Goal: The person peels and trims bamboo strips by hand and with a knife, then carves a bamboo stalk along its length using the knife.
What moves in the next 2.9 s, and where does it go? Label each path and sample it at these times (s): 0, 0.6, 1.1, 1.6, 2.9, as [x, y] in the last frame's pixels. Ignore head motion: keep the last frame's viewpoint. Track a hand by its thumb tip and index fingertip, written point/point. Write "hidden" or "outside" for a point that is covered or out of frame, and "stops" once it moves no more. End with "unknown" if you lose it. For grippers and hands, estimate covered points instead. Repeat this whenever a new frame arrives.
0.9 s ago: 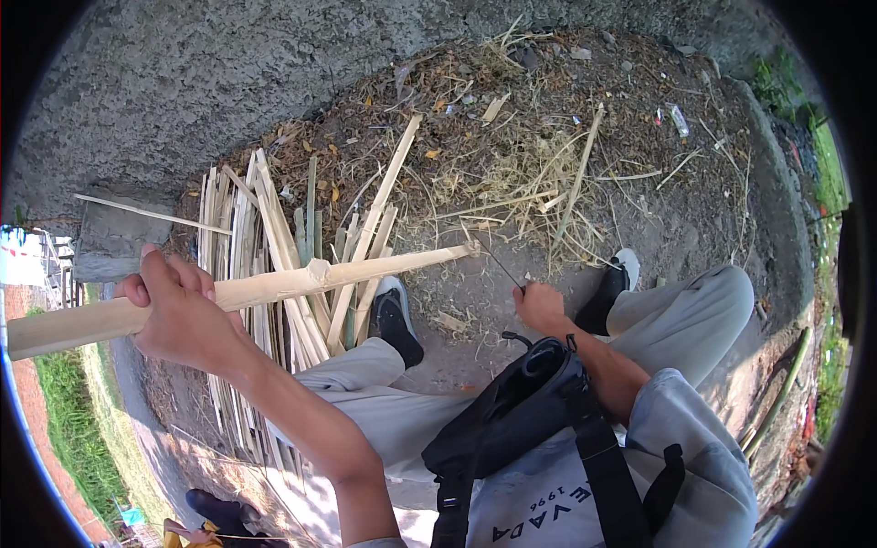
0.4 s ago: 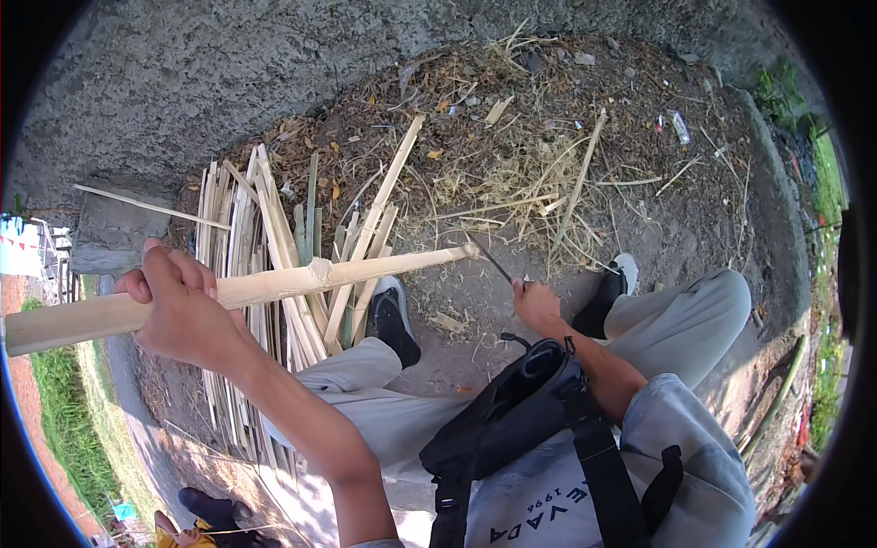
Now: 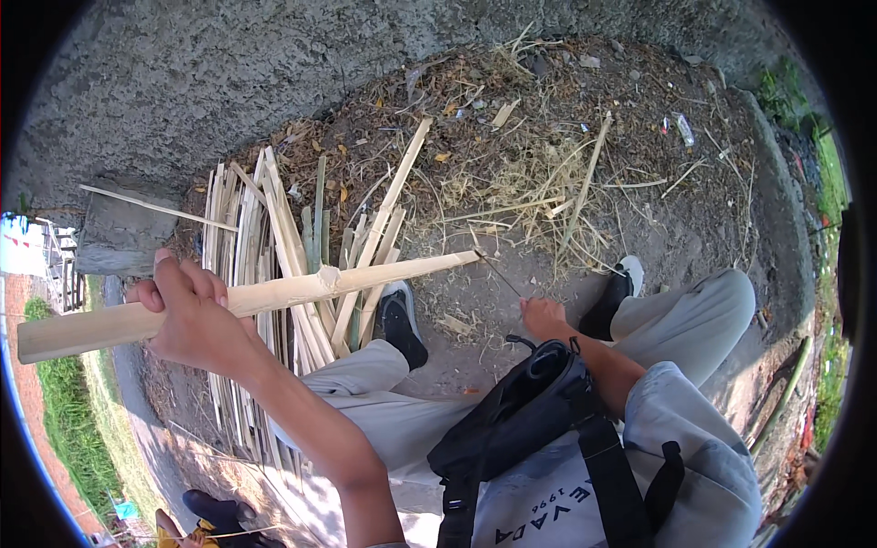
knife with dark blade: [503, 277] [501, 273] [506, 278] [509, 280] [498, 242]
left hand: [164, 238]/[161, 288] [168, 242]/[164, 289] [170, 241]/[165, 292] [174, 231]/[169, 291] [178, 227]/[170, 290]
right hand: [522, 293]/[532, 304] [519, 295]/[529, 303] [523, 293]/[535, 304] [523, 298]/[535, 303] [518, 270]/[523, 282]

